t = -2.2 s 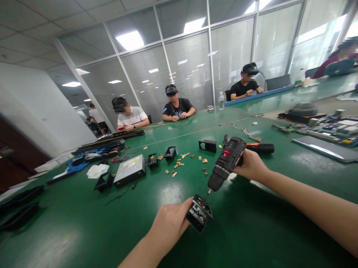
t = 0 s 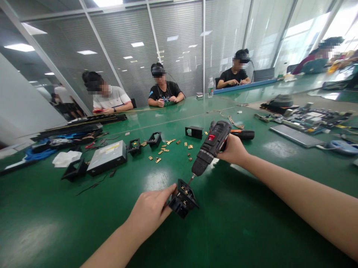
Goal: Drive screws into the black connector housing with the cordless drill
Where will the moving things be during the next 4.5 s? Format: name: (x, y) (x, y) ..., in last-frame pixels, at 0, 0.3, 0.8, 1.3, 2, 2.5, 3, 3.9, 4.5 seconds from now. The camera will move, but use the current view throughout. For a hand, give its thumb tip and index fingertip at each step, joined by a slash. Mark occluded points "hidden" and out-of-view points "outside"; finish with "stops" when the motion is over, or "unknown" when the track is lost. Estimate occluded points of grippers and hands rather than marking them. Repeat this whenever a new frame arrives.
left hand: (170, 199)/(176, 189) (168, 201)/(176, 189) (170, 203)/(177, 189) (184, 220)/(177, 189) (186, 213)/(177, 185) (185, 211)/(175, 187) (184, 209)/(173, 187) stops

